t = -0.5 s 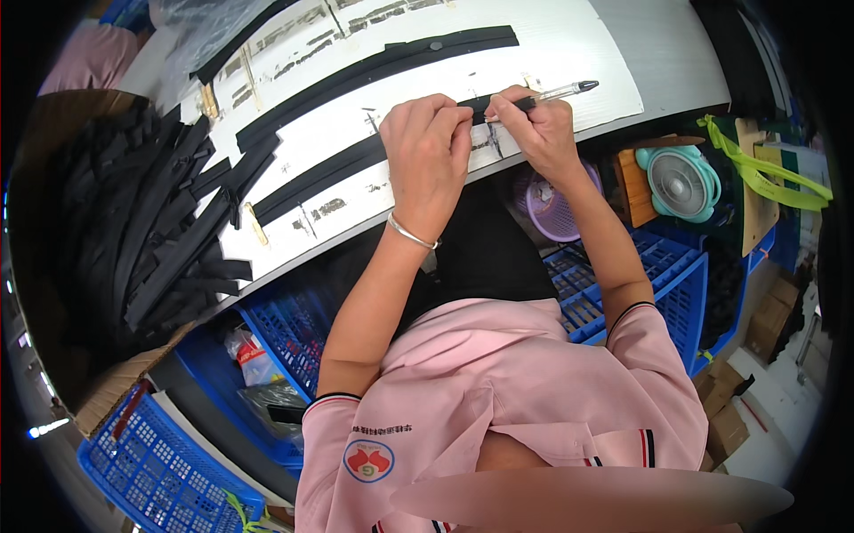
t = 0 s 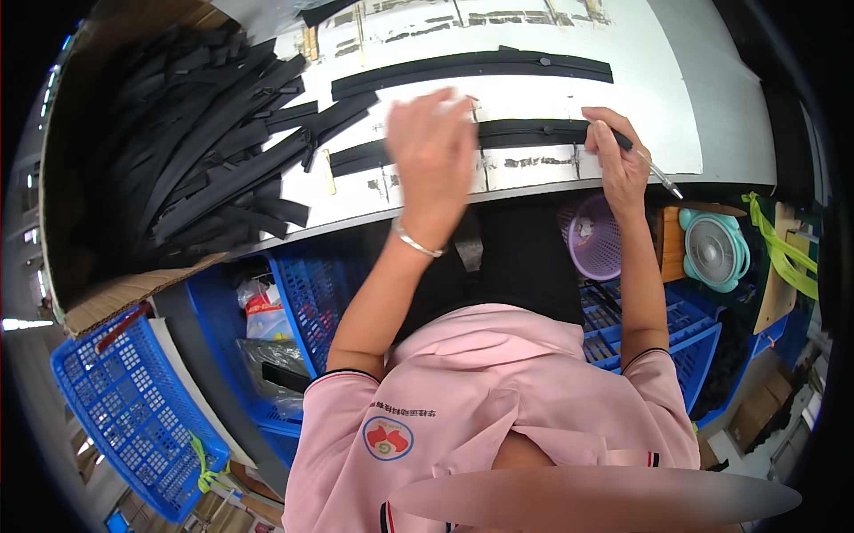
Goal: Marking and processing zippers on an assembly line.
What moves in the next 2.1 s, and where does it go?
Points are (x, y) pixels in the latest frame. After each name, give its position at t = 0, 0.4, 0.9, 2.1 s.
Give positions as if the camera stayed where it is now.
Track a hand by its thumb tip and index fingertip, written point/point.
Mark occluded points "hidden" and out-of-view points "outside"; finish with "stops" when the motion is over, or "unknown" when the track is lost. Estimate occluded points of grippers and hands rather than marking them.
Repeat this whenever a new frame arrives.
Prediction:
clear pen with black grip: (646, 163) (584, 142) (591, 180) (612, 163)
black zipper: (483, 133) (444, 121) (452, 85) (452, 85)
black zipper: (237, 181) (222, 193) (390, 161) (434, 142)
left hand: (463, 127)/(466, 104) (310, 126)/(306, 114) (485, 144)/(491, 128) (396, 187)/(368, 156)
right hand: (593, 127)/(584, 120) (539, 116)/(557, 93) (556, 132)/(555, 112) (542, 129)/(532, 109)

